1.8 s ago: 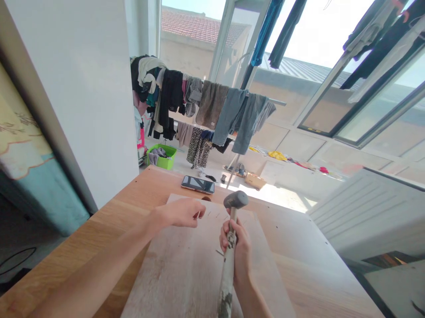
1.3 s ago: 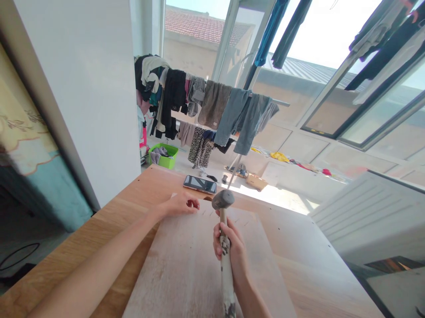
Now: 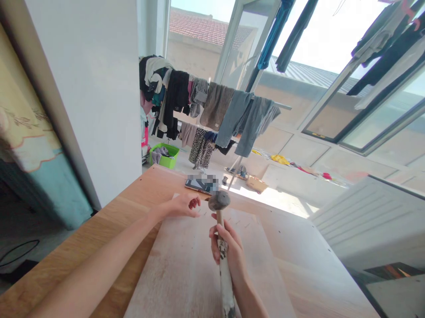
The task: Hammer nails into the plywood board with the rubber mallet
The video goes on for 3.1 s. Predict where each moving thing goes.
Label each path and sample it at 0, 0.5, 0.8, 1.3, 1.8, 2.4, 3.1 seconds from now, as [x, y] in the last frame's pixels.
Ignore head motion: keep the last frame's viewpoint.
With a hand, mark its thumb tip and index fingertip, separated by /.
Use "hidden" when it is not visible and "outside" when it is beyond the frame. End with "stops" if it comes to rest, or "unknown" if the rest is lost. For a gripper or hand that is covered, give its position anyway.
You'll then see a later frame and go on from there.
rubber mallet with white handle: [222, 247] [241, 247] [249, 247] [249, 246] [244, 248] [225, 248] [206, 247]
steel nail: [224, 256] [224, 256] [224, 257] [221, 243] [194, 206] [191, 209] [189, 210]
left hand: [198, 215]/[198, 208] [220, 251]/[226, 246] [222, 257]/[223, 257] [211, 251]/[210, 252] [193, 207]/[196, 206] [191, 210]/[193, 208] [188, 211]/[193, 206]
right hand: [218, 224]/[212, 218] [242, 221]/[237, 212] [249, 222]/[247, 210] [249, 221]/[246, 208] [243, 222]/[238, 211] [220, 222]/[213, 213] [198, 222]/[192, 217]

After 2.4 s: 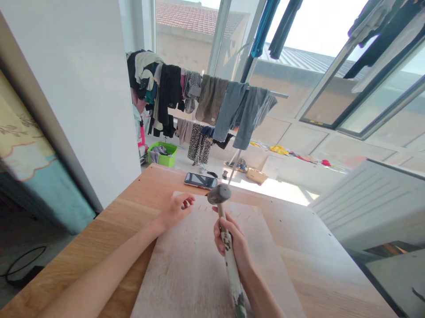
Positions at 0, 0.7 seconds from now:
rubber mallet with white handle: [227, 241] [208, 241]
right hand: [221, 217]/[214, 207] [199, 218]/[193, 214]

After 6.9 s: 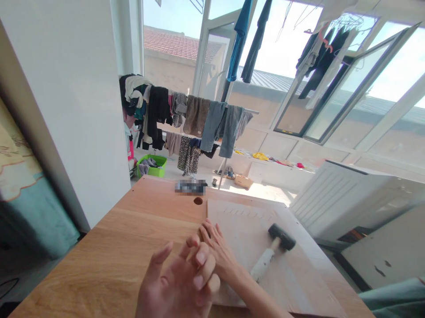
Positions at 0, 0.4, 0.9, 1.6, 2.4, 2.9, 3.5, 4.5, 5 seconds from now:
plywood board: [257, 248] [255, 251] [250, 252] [258, 247] [222, 246] [201, 245] stops
right hand: [202, 242]/[197, 230] [201, 247]/[196, 229] [213, 235]/[208, 225] [302, 264]/[300, 251] [266, 267]/[261, 251] [247, 259]/[245, 243] [232, 199]/[233, 193] [219, 197]/[219, 192] [219, 196]/[219, 192]

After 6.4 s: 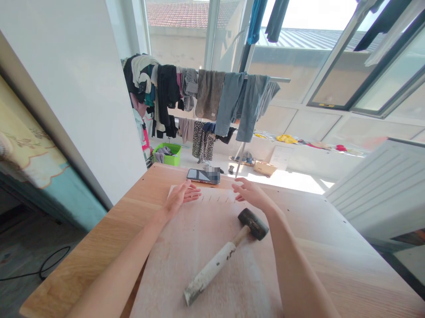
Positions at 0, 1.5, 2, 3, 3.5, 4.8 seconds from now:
bunch of steel nails: [214, 200] [219, 199] [220, 198] [222, 198] [221, 198] [218, 213]
left hand: [192, 179]/[195, 189] [209, 182]/[208, 192] [208, 179]/[208, 189] [217, 179]/[217, 190] [219, 179]/[218, 191] [217, 210]/[218, 206]
right hand: [233, 184]/[233, 182] [231, 183]/[232, 184] [230, 184]/[230, 187] [224, 181]/[224, 186] [223, 181]/[222, 186] [224, 203]/[220, 196]

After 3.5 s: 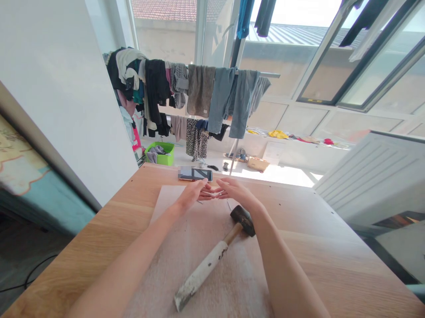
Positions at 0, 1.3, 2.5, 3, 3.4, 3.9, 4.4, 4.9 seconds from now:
plywood board: [204, 246] [204, 246] [204, 246] [204, 246] [204, 247] [186, 240] [155, 233] [166, 238]
bunch of steel nails: [211, 197] [207, 214] [183, 226] [182, 228] [129, 220] stops
left hand: [210, 178]/[210, 189] [209, 209]/[210, 205] [195, 228]/[202, 215] [197, 227]/[201, 219] [198, 229]/[201, 212] [173, 226]/[182, 204] [139, 202]/[144, 190] [152, 212]/[153, 195]
right hand: [215, 179]/[214, 184] [216, 201]/[212, 194] unknown

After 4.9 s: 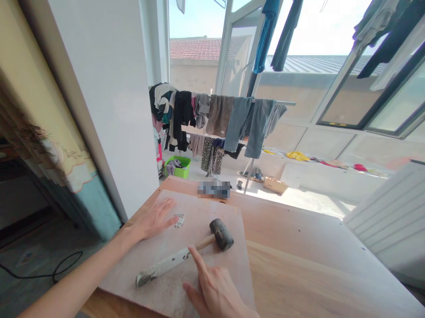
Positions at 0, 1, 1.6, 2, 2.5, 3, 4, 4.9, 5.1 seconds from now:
rubber mallet with white handle: [188, 253] [228, 278] [240, 287] [260, 258] [230, 240] [226, 242] [222, 242] [218, 247] [218, 247]
plywood board: [186, 246] [220, 261] stops
bunch of steel nails: [179, 221] [211, 241] [214, 247] [204, 246] stops
steel nail: hidden hidden hidden [210, 229] [208, 231] [198, 209] stops
left hand: [176, 219]/[177, 204] [203, 247]/[211, 246] [205, 245]/[208, 251] [205, 232]/[213, 232] [199, 237]/[211, 238] [197, 209]/[201, 208] [197, 212]/[200, 210] stops
right hand: [188, 289]/[191, 249] [232, 272]/[227, 268] [240, 265]/[242, 280] [248, 239]/[256, 243] [217, 223]/[221, 216] [216, 227]/[213, 223] [211, 225]/[208, 217] [208, 231]/[206, 217] [208, 231]/[206, 218]

